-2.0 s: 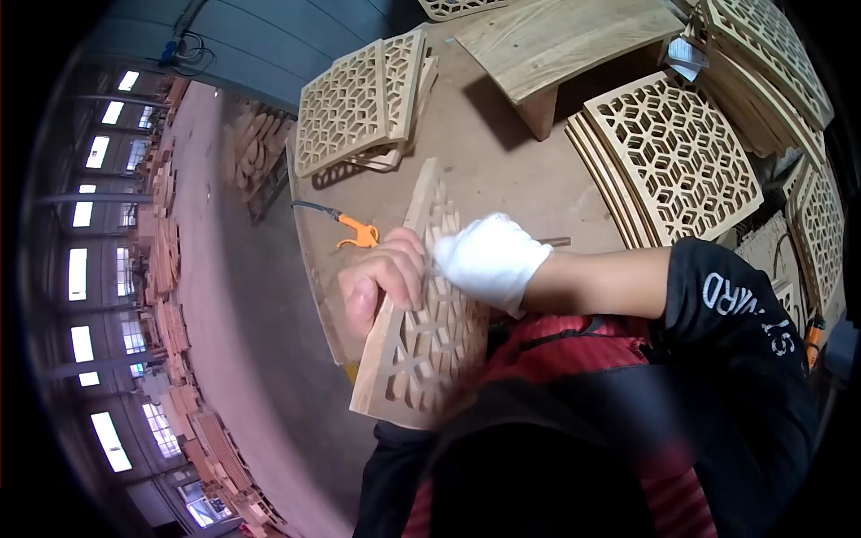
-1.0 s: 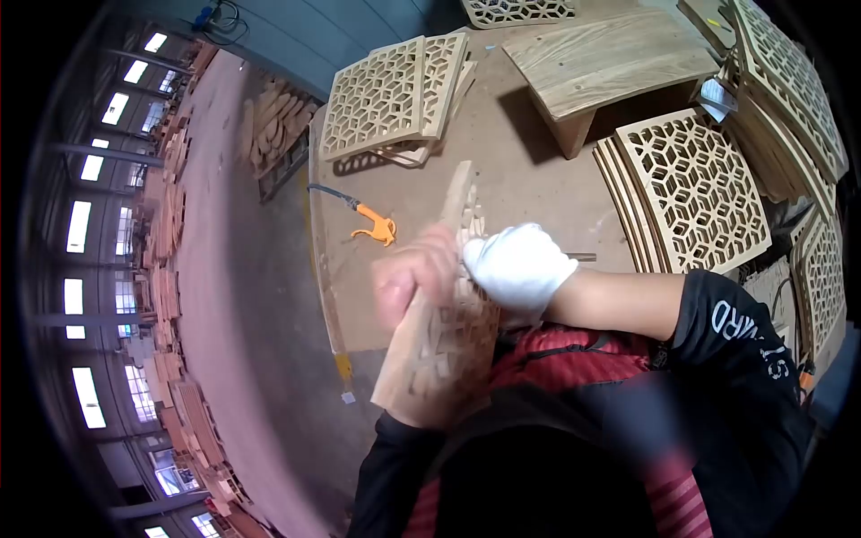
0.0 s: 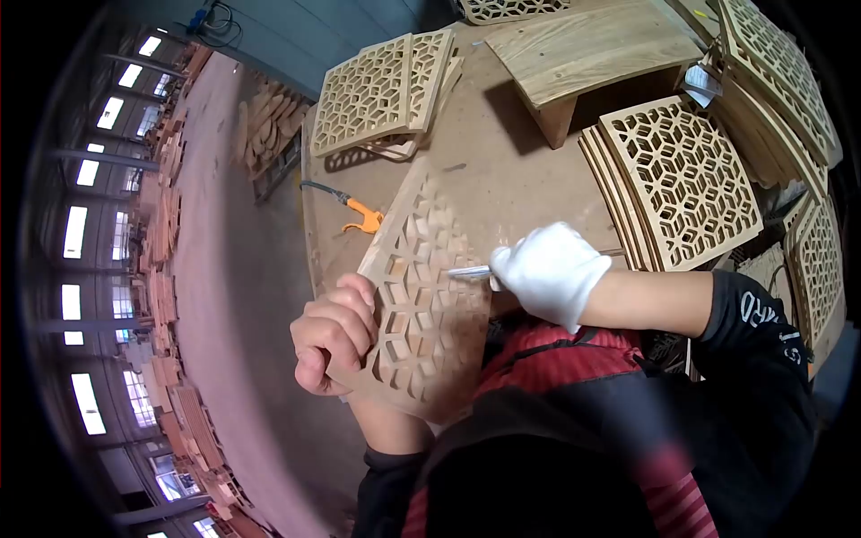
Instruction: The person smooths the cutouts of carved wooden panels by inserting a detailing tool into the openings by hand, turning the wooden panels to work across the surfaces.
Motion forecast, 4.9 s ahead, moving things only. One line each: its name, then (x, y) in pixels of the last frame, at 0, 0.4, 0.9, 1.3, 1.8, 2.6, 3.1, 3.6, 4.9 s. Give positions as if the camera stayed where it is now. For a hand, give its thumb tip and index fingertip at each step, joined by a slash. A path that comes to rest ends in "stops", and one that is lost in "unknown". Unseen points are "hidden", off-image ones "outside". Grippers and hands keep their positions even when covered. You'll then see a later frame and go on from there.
carved wooden lattice panel: (420, 299) (446, 310) (451, 312) (448, 305) (435, 286) (432, 291) (425, 291) (427, 290) (430, 282)
flat sanding stick with white tip: (475, 272) (442, 276) (408, 265) (438, 261) (449, 257) (430, 254) (442, 254) (435, 247) (450, 253)
left hand: (314, 356)/(352, 366) (374, 380)/(397, 377) (400, 383)/(414, 369) (381, 361)/(405, 360) (340, 339)/(378, 354) (354, 345)/(385, 355) (358, 339)/(392, 352) (364, 355)/(392, 338) (355, 365)/(388, 357)
right hand: (508, 279)/(516, 267) (484, 286)/(482, 275) (464, 281)/(472, 274) (476, 283)/(474, 269) (474, 261)/(496, 253) (468, 272)/(475, 260) (483, 267)/(481, 260) (472, 258)/(474, 249) (499, 271)/(495, 253)

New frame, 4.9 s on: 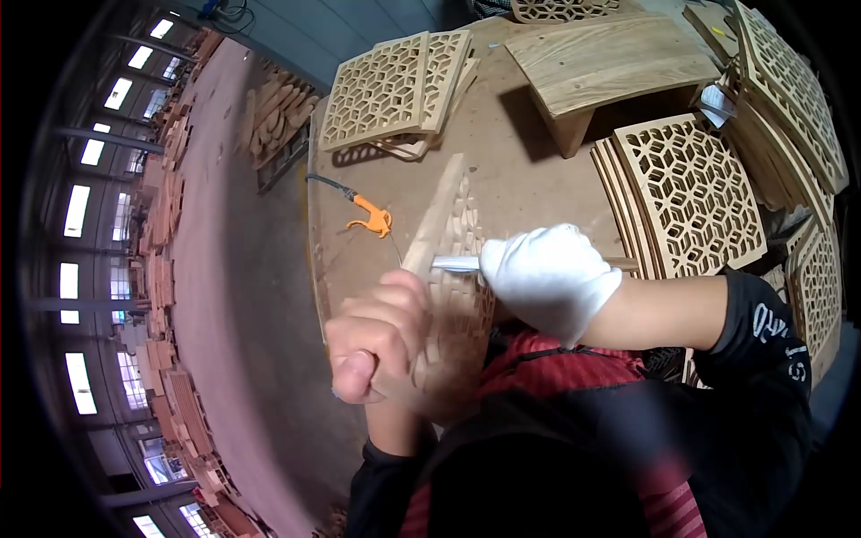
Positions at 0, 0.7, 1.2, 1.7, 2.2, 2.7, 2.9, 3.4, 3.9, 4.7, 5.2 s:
carved wooden lattice panel: (447, 296) (458, 293) (469, 306) (459, 295) (443, 295) (438, 301) (437, 302) (480, 294) (471, 291) (461, 278) (468, 279)
flat sanding stick with white tip: (463, 264) (463, 266) (420, 259) (462, 264) (509, 256) (473, 259) (478, 247) (473, 258) (470, 271) (467, 260) (411, 256)
left hand: (368, 378)/(399, 369) (395, 377)/(418, 363) (413, 364)/(429, 368) (389, 373)/(410, 361) (341, 331)/(374, 346) (300, 352)/(346, 344) (324, 350)/(344, 345) (449, 357)/(441, 349) (430, 361)/(430, 357) (432, 349)/(426, 346) (446, 336)/(439, 345)
right hand: (511, 284)/(508, 266) (479, 275)/(506, 269) (478, 278)/(492, 271) (500, 276)/(503, 265) (533, 273)/(558, 259) (504, 275)/(530, 270) (506, 263)/(531, 264) (499, 271)/(509, 274) (503, 290)/(500, 282) (504, 286)/(504, 271) (497, 284)/(500, 274)

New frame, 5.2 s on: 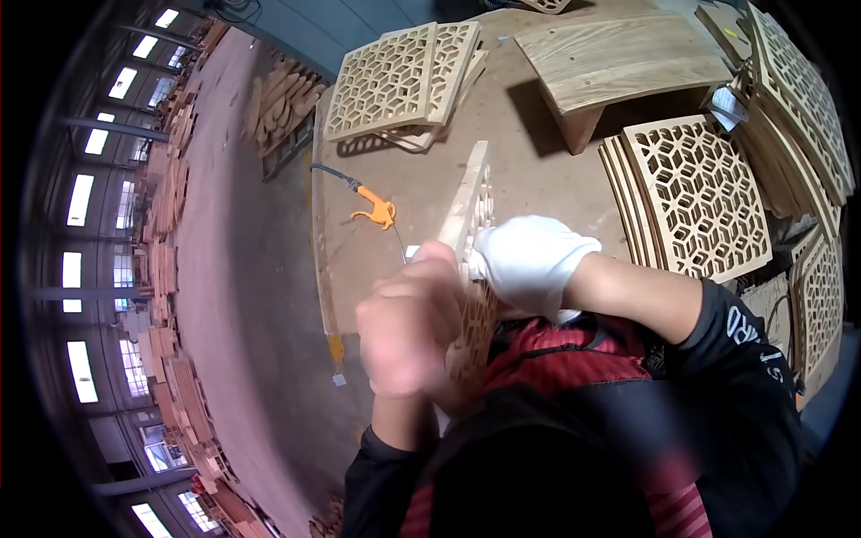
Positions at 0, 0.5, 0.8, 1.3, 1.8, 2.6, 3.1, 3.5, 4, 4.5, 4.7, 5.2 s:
carved wooden lattice panel: (470, 282) (451, 285) (447, 285) (469, 278) (444, 277) (452, 271) (457, 281) (469, 285) (457, 280) (465, 280) (450, 282) (467, 274)
flat sanding stick with white tip: (413, 253) (478, 256) (473, 260) (461, 256) (476, 244) (466, 242) (501, 252) (457, 255) (475, 260) (467, 256) (471, 266) (468, 251)
left hand: (445, 341)/(438, 348) (424, 346)/(418, 344) (431, 336)/(426, 346) (421, 344)/(421, 342) (321, 322)/(346, 332) (365, 330)/(379, 333) (354, 336)/(372, 342) (401, 348)/(408, 347) (387, 368)/(396, 363) (417, 368)/(422, 355) (386, 370)/(392, 368) (419, 348)/(421, 348)
right hand: (500, 284)/(503, 274) (526, 282)/(521, 274) (521, 288)/(511, 275) (500, 279)/(493, 271) (510, 255)/(525, 249) (502, 261)/(495, 247) (531, 272)/(557, 267) (492, 269)/(464, 264) (515, 279)/(493, 270) (493, 275)/(481, 270) (508, 281)/(505, 278) (499, 268)/(490, 267)

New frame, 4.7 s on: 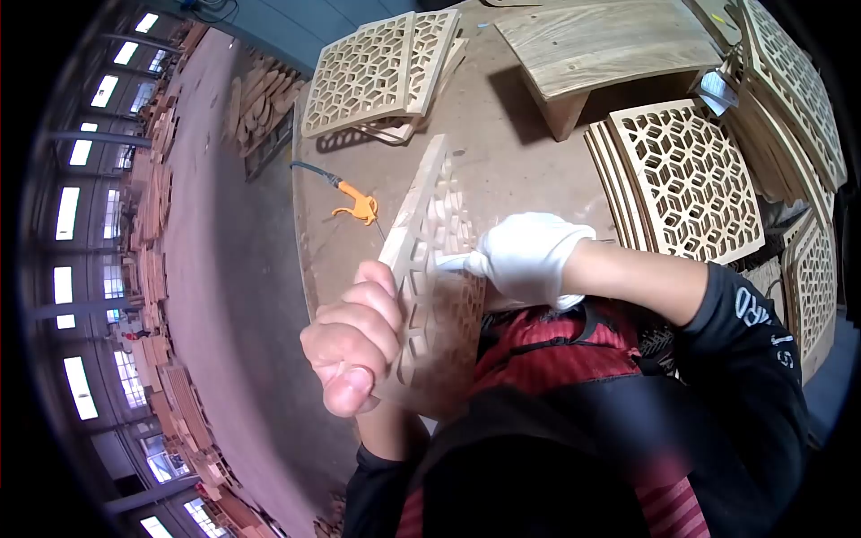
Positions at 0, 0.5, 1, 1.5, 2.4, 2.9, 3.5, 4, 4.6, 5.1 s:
carved wooden lattice panel: (430, 285) (448, 276) (417, 298) (426, 319) (454, 288) (475, 317) (438, 303) (459, 331) (450, 323) (413, 287)
flat sanding stick with white tip: (455, 262) (451, 247) (444, 263) (402, 267) (440, 241) (372, 239) (427, 249) (357, 255) (418, 248) (430, 224)
left hand: (367, 383)/(375, 378) (399, 360)/(403, 357) (312, 348)/(342, 354) (425, 325)/(397, 347) (428, 278)/(401, 329) (460, 267)/(436, 319) (403, 280)/(383, 331) (434, 281)/(410, 336) (425, 276)/(400, 338) (334, 263)/(309, 305)
right hand: (494, 277)/(491, 273) (484, 263)/(475, 262) (501, 275)/(510, 263) (467, 293)/(466, 283) (528, 268)/(503, 259) (487, 278)/(473, 269) (507, 284)/(499, 271) (497, 289)/(478, 276) (492, 278)/(477, 266) (504, 241)/(502, 225)

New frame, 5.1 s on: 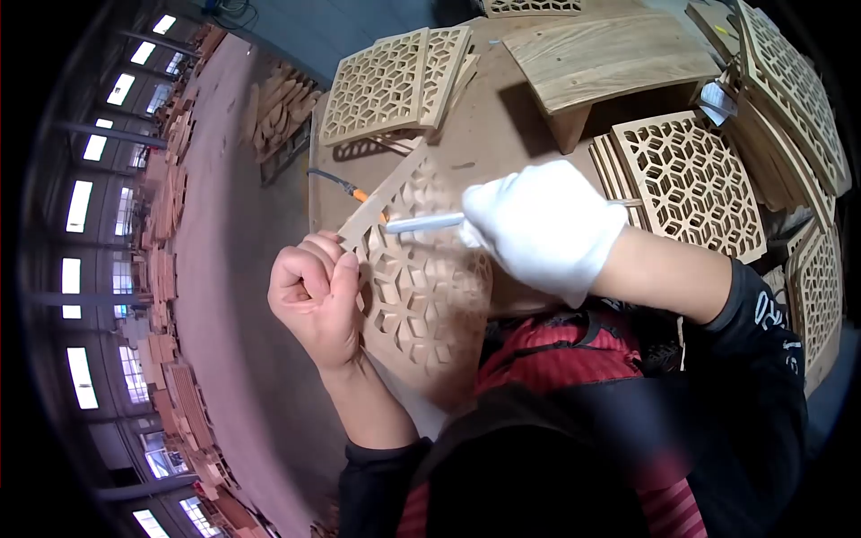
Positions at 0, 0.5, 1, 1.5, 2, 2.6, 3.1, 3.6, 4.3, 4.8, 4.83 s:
carved wooden lattice panel: (420, 276) (421, 268) (436, 273) (431, 268) (423, 263) (428, 260) (424, 256) (442, 261) (443, 267) (409, 251) (410, 251)
flat sanding stick with white tip: (437, 222) (410, 220) (411, 218) (420, 217) (417, 211) (423, 222) (421, 215) (428, 208) (425, 215) (470, 200) (471, 202)
left hand: (350, 252)/(326, 287) (372, 245)/(347, 282) (403, 227)/(372, 267) (395, 239)/(368, 279) (391, 236)/(367, 275) (391, 239)/(365, 280) (391, 237)/(364, 279) (417, 223)/(393, 254) (412, 230)/(391, 263) (353, 221)/(322, 246) (356, 220)/(323, 238)
right hand: (504, 239)/(502, 224) (442, 216)/(450, 208) (442, 226)/(444, 216) (453, 221)/(460, 212) (454, 215)/(466, 205) (482, 244)/(481, 228) (465, 214)/(478, 216) (456, 216)/(458, 216) (450, 227)/(456, 223) (499, 202)/(524, 213) (499, 203)/(524, 213)

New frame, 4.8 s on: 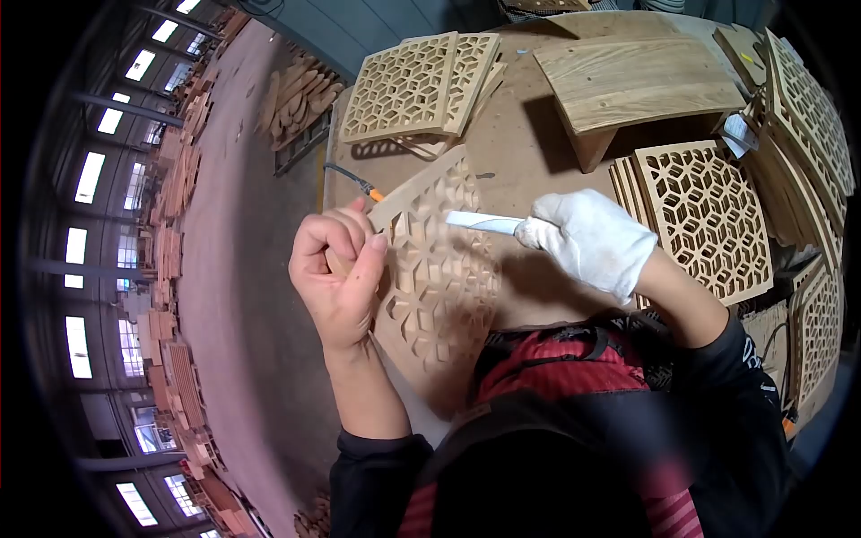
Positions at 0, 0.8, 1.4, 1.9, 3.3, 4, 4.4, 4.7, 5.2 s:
carved wooden lattice panel: (433, 272) (426, 267) (431, 248) (445, 251) (489, 248) (487, 241) (484, 242) (490, 240) (495, 245)
flat sanding stick with white tip: (495, 223) (500, 213) (492, 200) (464, 189) (435, 147) (477, 147) (471, 142) (490, 139) (479, 144)
left hand: (380, 235)/(346, 252) (393, 251)/(363, 213) (386, 227)/(362, 189) (419, 212)/(394, 167) (485, 201)/(459, 135) (480, 195)/(450, 132) (470, 194)/(446, 128) (479, 194)/(457, 128) (486, 190)/(463, 125)
right hand: (524, 228)/(546, 239) (527, 228)/(542, 236) (513, 215)/(531, 222) (502, 205)/(517, 205) (487, 155)/(499, 156) (484, 143)/(499, 147) (476, 141)/(494, 144) (493, 135)/(519, 143) (483, 144)/(497, 147)

